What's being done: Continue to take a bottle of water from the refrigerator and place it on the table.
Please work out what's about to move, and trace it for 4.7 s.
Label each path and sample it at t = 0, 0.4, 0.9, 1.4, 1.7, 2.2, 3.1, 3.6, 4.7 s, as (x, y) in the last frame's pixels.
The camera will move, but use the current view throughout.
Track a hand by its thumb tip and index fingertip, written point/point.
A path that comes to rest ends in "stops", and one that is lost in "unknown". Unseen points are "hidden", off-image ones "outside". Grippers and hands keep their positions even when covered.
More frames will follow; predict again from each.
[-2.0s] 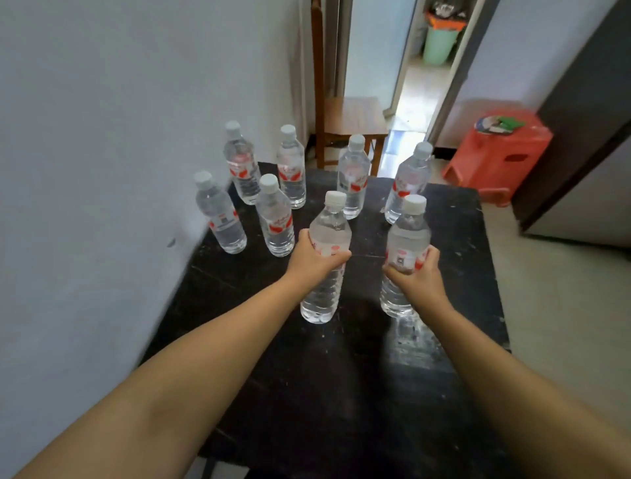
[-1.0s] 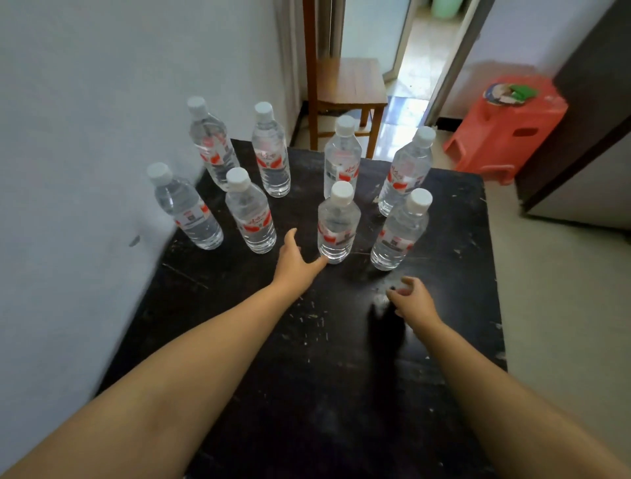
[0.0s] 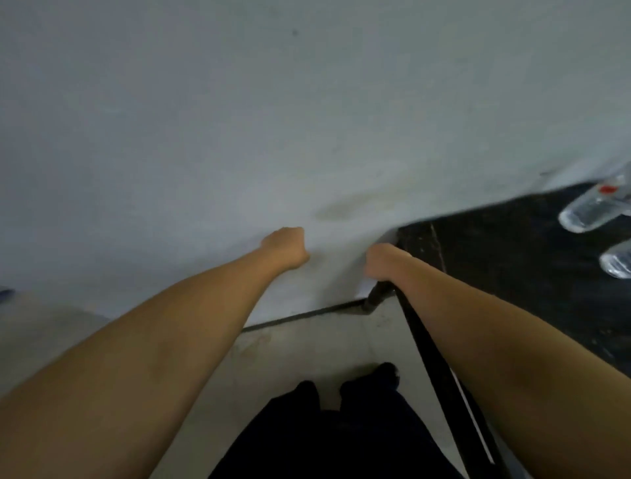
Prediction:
left hand: (303, 250)/(299, 242) (221, 297)/(217, 293) (182, 459)/(170, 459) outside outside unknown
right hand: (370, 267)/(371, 272) (286, 273)/(287, 269) (221, 367)/(222, 362) outside outside outside unknown

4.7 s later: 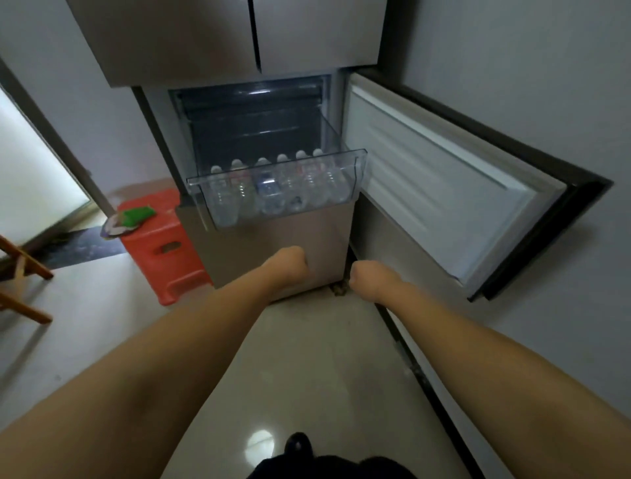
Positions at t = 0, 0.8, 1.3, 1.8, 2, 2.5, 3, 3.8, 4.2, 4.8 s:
clear water bottle with red and white label: (312, 181) (312, 181) (312, 181) (308, 174) (305, 157) (291, 157) (280, 146) (318, 160) (377, 245) (506, 427)
clear water bottle with red and white label: (332, 178) (332, 178) (332, 178) (329, 178) (330, 177) (319, 174) (315, 146) (353, 170) (409, 285) outside
left hand: (311, 271)/(302, 272) (298, 140)/(295, 142) (314, 165)/(299, 162) (313, 155)/(293, 153) (307, 143)/(288, 130) (273, 133)/(278, 146) (275, 116)/(288, 134) (329, 135)/(337, 150) (392, 243)/(397, 235) (534, 462)/(556, 423)
right hand: (355, 278)/(357, 284) (319, 129)/(322, 136) (319, 156)/(322, 159) (328, 153)/(330, 159) (315, 160)/(318, 161) (303, 154)/(317, 142) (302, 116)/(299, 131) (332, 138)/(337, 143) (392, 241)/(416, 255) outside

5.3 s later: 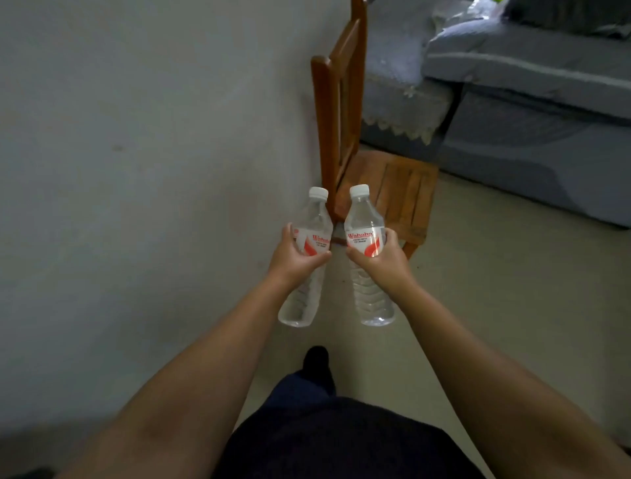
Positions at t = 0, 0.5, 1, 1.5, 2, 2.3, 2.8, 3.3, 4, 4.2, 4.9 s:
clear water bottle with red and white label: (308, 259) (392, 205) (534, 170) (628, 152) outside outside outside outside outside outside hidden
clear water bottle with red and white label: (368, 257) (449, 224) (602, 196) outside outside outside outside outside outside outside outside
left hand: (331, 248)/(301, 224) (420, 199)/(404, 171) (569, 165)/(551, 141) outside outside outside outside outside outside unknown
right hand: (346, 247)/(373, 228) (436, 203)/(460, 201) (596, 172)/(622, 178) outside outside outside outside outside outside unknown

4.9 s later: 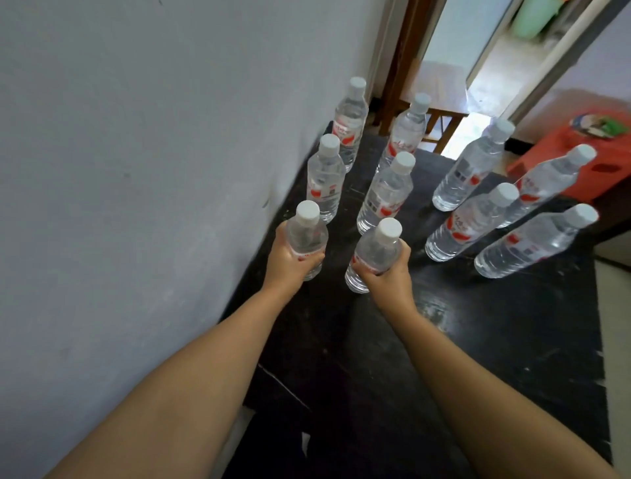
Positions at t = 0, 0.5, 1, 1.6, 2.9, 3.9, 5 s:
clear water bottle with red and white label: (374, 257) (371, 253) (368, 240) (368, 240) hidden hidden hidden
left hand: (327, 254)/(301, 222) (313, 277)/(274, 240) (278, 373)/(265, 356) outside outside outside outside
right hand: (353, 264)/(387, 237) (352, 278)/(390, 253) (312, 364)/(313, 351) outside outside outside outside

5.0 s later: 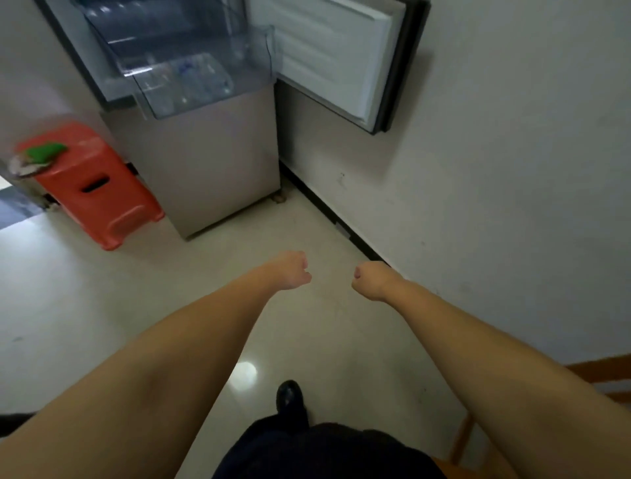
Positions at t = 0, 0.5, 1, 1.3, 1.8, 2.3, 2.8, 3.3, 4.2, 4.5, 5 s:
clear water bottle with blue label: (189, 79) (189, 79) (189, 79) (189, 79) (189, 79) (196, 75) (190, 20) outside (309, 119) (362, 161) (433, 201)
clear water bottle with red and white label: (213, 76) (213, 76) (213, 76) (213, 76) (213, 76) (216, 70) (216, 21) (246, 5) (340, 148) (392, 194) (445, 249)
left hand: (310, 273)/(304, 265) (246, 186)/(243, 186) (233, 68)/(232, 71) (202, 16)/(203, 20) (199, 62)/(191, 65) (208, 64)/(184, 76) (188, 7)/(197, 21) outside (322, 122)/(326, 123) (373, 167)/(379, 160) (439, 208)/(450, 201)
right hand: (359, 281)/(367, 287) (287, 182)/(293, 190) (255, 69)/(260, 78) (225, 19)/(226, 28) (203, 55)/(212, 62) (205, 61)/(212, 69) outside/(204, 14) outside (331, 119)/(347, 135) (387, 167)/(411, 184) (450, 224)/(474, 247)

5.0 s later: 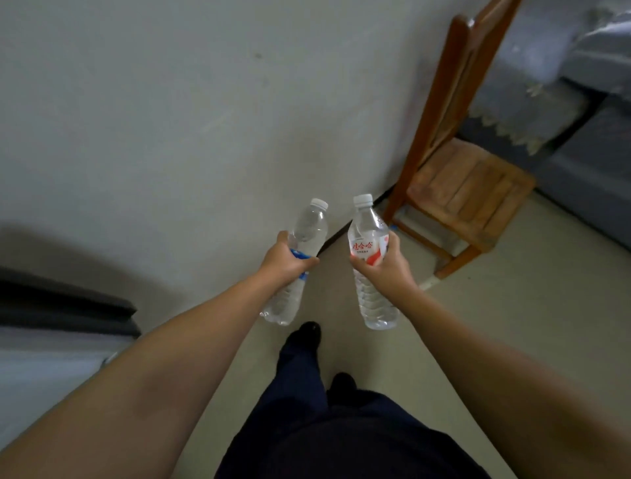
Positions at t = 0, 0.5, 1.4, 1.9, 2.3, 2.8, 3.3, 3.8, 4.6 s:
clear water bottle with blue label: (296, 263) (368, 200) (608, 232) outside outside outside outside hidden hidden
clear water bottle with red and white label: (372, 263) (443, 240) outside outside outside outside outside outside hidden
left hand: (316, 259)/(296, 241) (387, 204)/(382, 183) outside outside outside outside outside unknown
right hand: (351, 255)/(376, 233) (428, 218)/(465, 211) outside outside outside outside outside unknown

